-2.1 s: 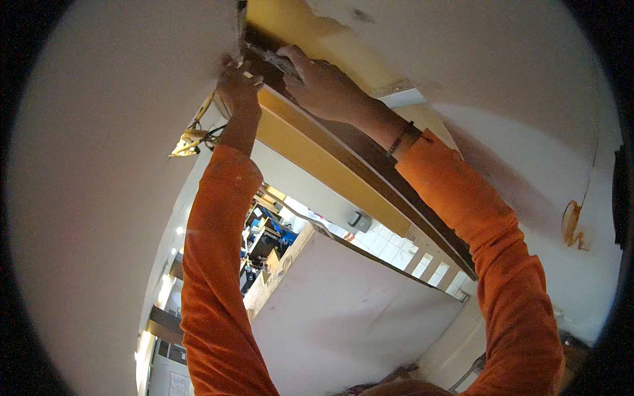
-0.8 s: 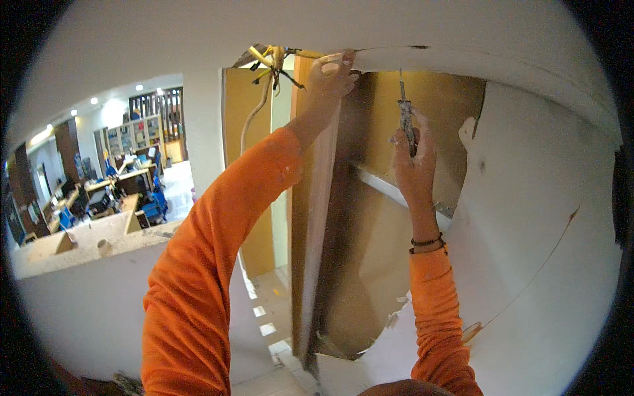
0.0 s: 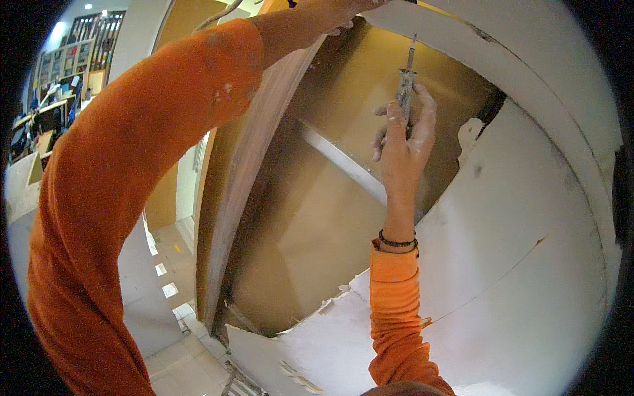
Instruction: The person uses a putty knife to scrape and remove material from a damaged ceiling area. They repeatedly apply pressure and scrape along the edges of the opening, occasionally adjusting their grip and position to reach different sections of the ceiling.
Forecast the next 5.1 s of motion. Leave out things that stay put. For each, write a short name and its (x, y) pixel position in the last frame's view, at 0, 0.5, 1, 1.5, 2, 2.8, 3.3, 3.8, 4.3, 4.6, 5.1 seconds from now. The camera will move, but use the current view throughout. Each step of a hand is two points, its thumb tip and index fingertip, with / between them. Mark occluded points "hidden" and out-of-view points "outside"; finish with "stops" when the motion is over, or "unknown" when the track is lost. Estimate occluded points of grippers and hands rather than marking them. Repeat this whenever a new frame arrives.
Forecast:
plaster-covered screwdriver-like hand tool: (405, 86) (414, 86) (445, 102) (451, 100) (450, 99) (448, 100) (439, 89) (438, 83) (434, 69) (426, 61) (420, 64)
left hand: outside/(373, 5) outside/(364, 3) outside outside outside (372, 1)/outside (395, 17)/(361, 5) (405, 27)/(388, 25) (441, 35)/(428, 28) (443, 22)/(427, 18) (431, 20)/(424, 15)
right hand: (394, 105)/(408, 87) (400, 102)/(413, 87) (430, 120)/(443, 102) (438, 117)/(449, 103) (436, 115)/(450, 99) (439, 110)/(455, 92) (428, 101)/(448, 83) (430, 93)/(441, 76) (417, 89)/(429, 74) (430, 94)/(447, 79) (436, 91)/(449, 76)

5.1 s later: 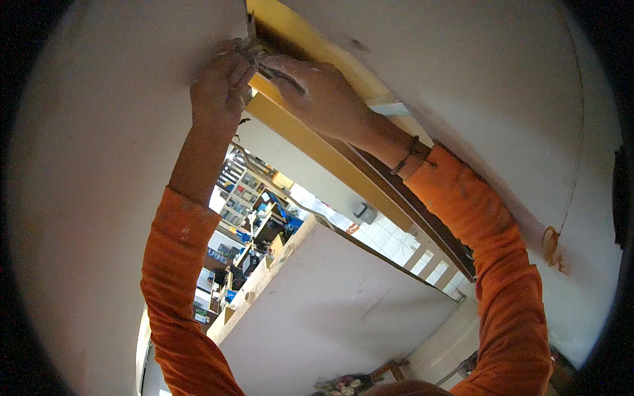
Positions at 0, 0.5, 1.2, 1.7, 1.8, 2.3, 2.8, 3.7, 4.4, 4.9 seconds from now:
plaster-covered screwdriver-like hand tool: (267, 69) (269, 68) (273, 59) (279, 72) (280, 74) (280, 65) (277, 70) (282, 67) (277, 66) (264, 64)
left hand: (229, 56)/(233, 44) (238, 56)/(253, 45) (262, 57)/(267, 45) (242, 47)/(263, 36) (241, 46)/(261, 35) (250, 45)/(267, 36) (247, 46)/(261, 42) (257, 42)/(278, 39) (260, 55)/(269, 47) (258, 50)/(267, 50)
right hand: (275, 82)/(264, 58) (277, 71)/(271, 66) (303, 91)/(289, 62) (293, 80)/(283, 80) (294, 76)/(282, 79) (283, 87)/(283, 59) (282, 97)/(285, 70) (283, 85)/(281, 65) (286, 75)/(282, 68) (271, 88)/(263, 60)

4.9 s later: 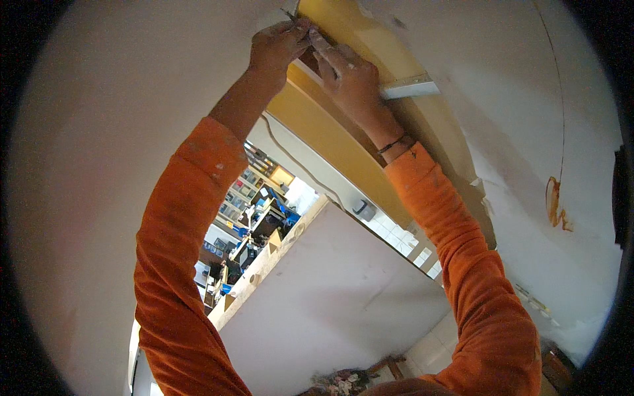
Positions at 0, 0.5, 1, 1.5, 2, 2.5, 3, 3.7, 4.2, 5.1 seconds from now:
plaster-covered screwdriver-like hand tool: (309, 34) (321, 47) (322, 45) (312, 33) (319, 40) (315, 31) (325, 30) (345, 26) (357, 25) (349, 29)
left hand: (303, 22)/(309, 25) (304, 26)/(309, 27) (301, 25)/(303, 24) (303, 25)/(300, 24) (302, 17)/(310, 29) (277, 66)/(251, 50) (292, 51)/(260, 38) (305, 59)/(274, 43) (314, 63)/(272, 43) (302, 52)/(265, 30)
right hand: (315, 53)/(313, 28) (317, 54)/(320, 31) (329, 44)/(315, 38) (313, 47)/(309, 38) (328, 39)/(316, 32) (319, 46)/(320, 30) (326, 45)/(327, 26) (348, 41)/(346, 18) (358, 38)/(351, 19) (352, 42)/(342, 22)

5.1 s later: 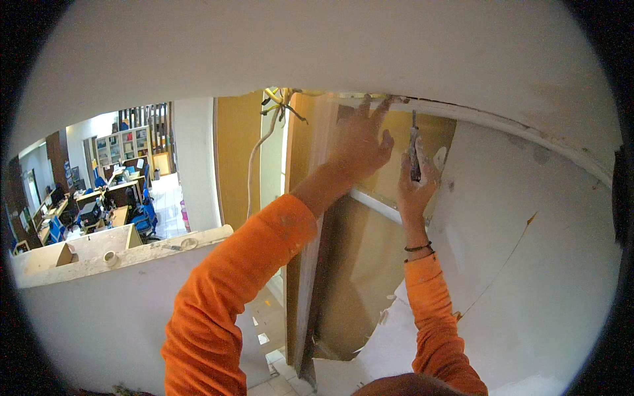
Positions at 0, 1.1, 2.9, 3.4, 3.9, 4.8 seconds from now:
plaster-covered screwdriver-like hand tool: (414, 149) (409, 138) (405, 138) (405, 150) (406, 130) (400, 127)
left hand: (385, 133)/(389, 95) (148, 316)/(168, 295) unknown
right hand: (405, 158)/(417, 142) (401, 144)/(413, 131) (399, 142)/(411, 140) (412, 147)/(400, 138) (399, 139)/(407, 134) (391, 133)/(397, 130)

